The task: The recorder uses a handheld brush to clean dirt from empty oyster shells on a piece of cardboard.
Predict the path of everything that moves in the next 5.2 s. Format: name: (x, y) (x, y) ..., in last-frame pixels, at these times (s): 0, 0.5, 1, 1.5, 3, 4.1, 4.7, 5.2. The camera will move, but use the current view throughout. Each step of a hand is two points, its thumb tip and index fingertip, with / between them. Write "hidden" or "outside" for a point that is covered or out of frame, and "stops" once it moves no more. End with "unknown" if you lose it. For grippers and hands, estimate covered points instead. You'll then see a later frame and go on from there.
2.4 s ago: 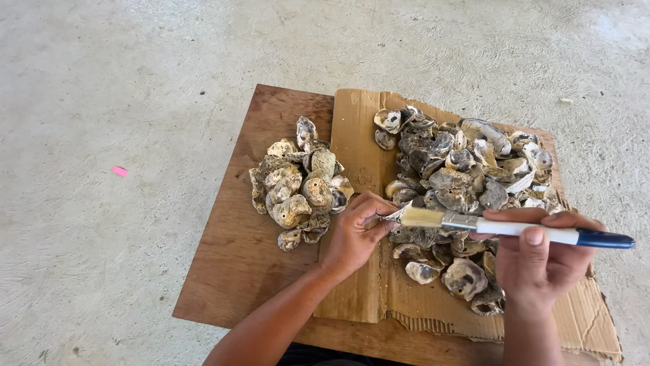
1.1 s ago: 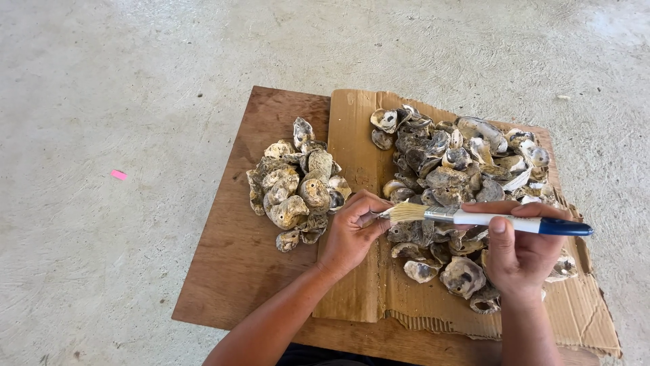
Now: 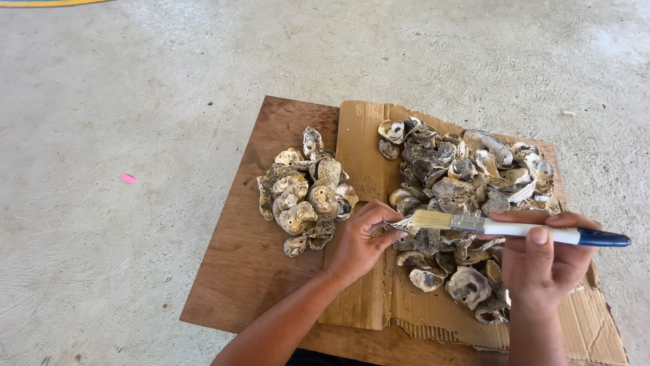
paintbrush with white and blue handle: (516, 230) (507, 226) (493, 226) (490, 222) (494, 239) (502, 233) (504, 232) (489, 233)
rough gray and white oyster shell: (401, 225) (396, 218) (392, 219) (386, 215) (394, 214) (399, 219) (401, 220) (395, 219)
left hand: (404, 233)/(404, 223) (399, 228)/(396, 210) (401, 230)/(397, 218) (400, 226)/(397, 205) (397, 227)/(389, 222) stops
right hand: (540, 228)/(550, 220) (518, 222)/(532, 226) (502, 222)/(526, 218) (505, 219)/(528, 213) (500, 235)/(533, 234) (517, 227)/(533, 224) (514, 226)/(536, 224) (502, 231)/(521, 225)

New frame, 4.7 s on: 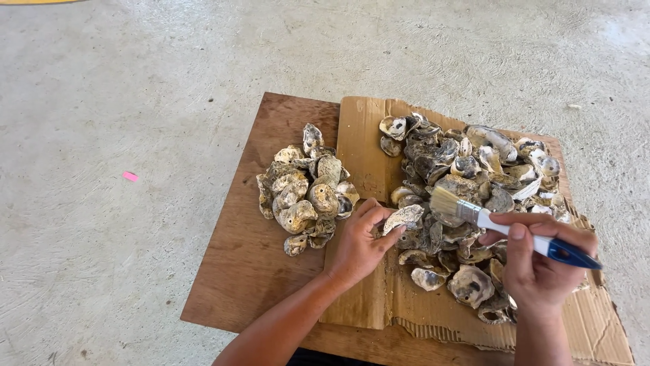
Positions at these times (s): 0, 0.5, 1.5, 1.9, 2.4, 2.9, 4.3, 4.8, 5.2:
paintbrush with white and blue handle: (510, 230) (494, 231) (480, 238) (500, 240) (508, 235) (480, 241) (474, 238) (462, 246) (504, 258)
rough gray and white oyster shell: (404, 218) (398, 217) (404, 212) (399, 214) (401, 217) (405, 226) (392, 217) (390, 215) (395, 218)
left hand: (403, 229)/(396, 221) (402, 228)/(395, 222) (401, 229)/(401, 217) (403, 228)/(399, 218) (403, 225)/(392, 211) (405, 230)/(399, 212) (407, 233)/(386, 199) (403, 235)/(379, 204) (409, 237)/(383, 206)
right hand: (521, 224)/(543, 221) (508, 229)/(527, 223) (498, 243)/(510, 230) (519, 245)/(533, 235) (526, 243)/(537, 234) (491, 245)/(505, 235) (481, 239)/(497, 228) (467, 251)/(485, 242) (513, 253)/(533, 259)

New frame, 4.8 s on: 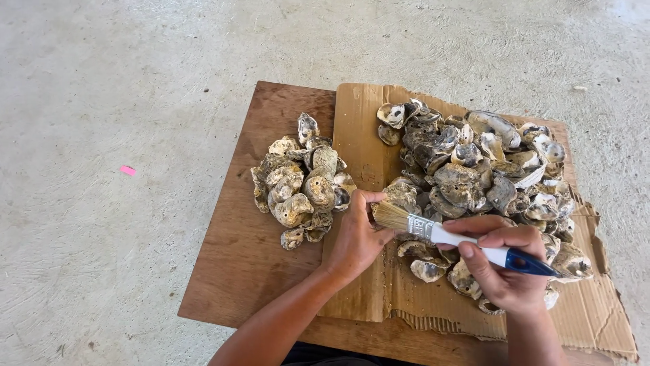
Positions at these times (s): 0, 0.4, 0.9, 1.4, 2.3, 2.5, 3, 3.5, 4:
paintbrush with white and blue handle: (462, 241) (506, 252) (480, 249) (509, 236) (487, 240) (497, 239) (471, 246) (490, 249) (504, 250)
rough gray and white oyster shell: (389, 208) (394, 212) (392, 213) (401, 200) (400, 205) (401, 203) (400, 207) (400, 209) (405, 206)
left hand: (403, 229)/(378, 197) (408, 231)/(382, 199) (410, 240)/(388, 200) (395, 216)/(394, 197) (398, 218)/(398, 204) (398, 216)/(397, 206) stops
right hand: (467, 246)/(486, 236) (515, 248)/(536, 253) (464, 242)/(466, 238) (496, 231)/(502, 224) (475, 232)/(474, 228) (489, 229)/(493, 230) (465, 240)/(469, 242) (488, 242)/(489, 244) (494, 236)/(498, 247)

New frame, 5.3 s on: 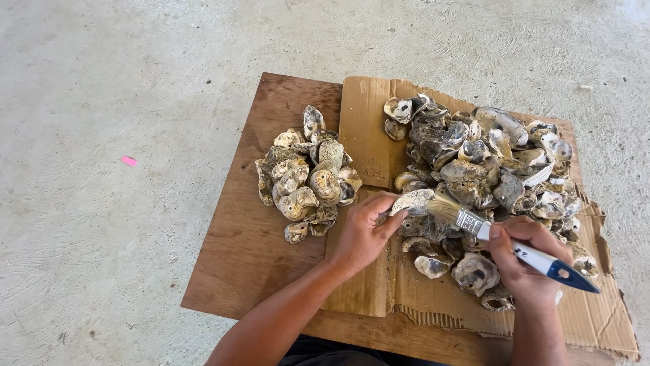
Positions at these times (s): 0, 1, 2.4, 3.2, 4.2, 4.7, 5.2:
paintbrush with white and blue handle: (508, 245) (516, 246) (512, 256) (502, 246) (511, 237) (472, 267) (478, 262)
left hand: (405, 215)/(405, 205) (401, 213)/(402, 211) (408, 217)/(411, 211) (404, 213)/(407, 205) (396, 205)/(401, 190) (393, 203)/(397, 188) (393, 203)/(394, 186)
right hand: (496, 226)/(504, 239) (517, 237)/(517, 249) (509, 250)/(508, 252) (490, 237)/(491, 236) (501, 226)/(504, 230) (452, 257)/(460, 262) (463, 249)/(466, 258)

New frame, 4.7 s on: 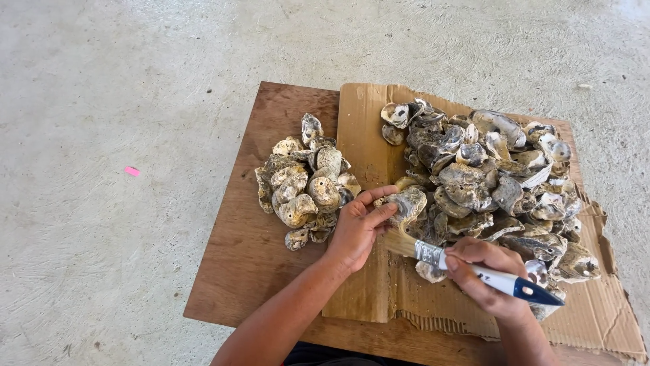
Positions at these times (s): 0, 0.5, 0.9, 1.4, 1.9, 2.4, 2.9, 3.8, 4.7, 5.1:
paintbrush with white and blue handle: (471, 269) (477, 265) (497, 264) (486, 259) (490, 256) (493, 254) (492, 259) (490, 259) (510, 263) (475, 258)
rough gray and white oyster shell: (404, 205) (401, 202) (407, 200) (408, 210) (410, 202) (408, 204) (412, 207) (416, 216) (408, 211) (411, 213)
left hand: (391, 207)/(394, 192) (391, 208)/(391, 190) (400, 221)/(397, 190) (410, 232)/(411, 203) (406, 227)/(402, 200) (414, 233)/(410, 199) (412, 231)/(414, 204) (403, 216)/(409, 194) (416, 233)/(395, 206) (419, 239)/(394, 204)
right hand: (450, 260)/(459, 265) (462, 252)/(466, 261) (488, 257)/(491, 264) (471, 242)/(478, 252) (474, 243)/(479, 249) (479, 237)/(484, 243) (473, 248)/(483, 251) (473, 242)/(483, 244) (496, 241)/(502, 252) (453, 240)/(464, 245)

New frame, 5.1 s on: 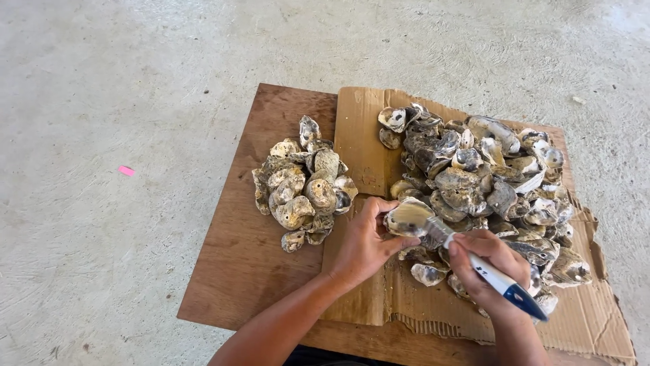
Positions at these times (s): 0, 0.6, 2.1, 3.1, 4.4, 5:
paintbrush with white and blue handle: (472, 260) (475, 264) (543, 228) (565, 223) (530, 235) (516, 244)
rough gray and white oyster shell: (409, 217) (409, 215) hidden (323, 213) stops
pale oyster shell with dark spot: (458, 285) (458, 285) (458, 285) (484, 285) (406, 192) (420, 202)
left hand: (417, 242)/(393, 207) (409, 239)/(396, 206) (334, 207)/(351, 194) (467, 283)/(482, 267) (413, 212)/(399, 173) (427, 232)/(408, 176)
right hand: (450, 243)/(462, 248) (456, 252)/(466, 257) (535, 213)/(537, 223) (556, 206)/(560, 223) (524, 225)/(527, 225) (495, 228)/(503, 237)

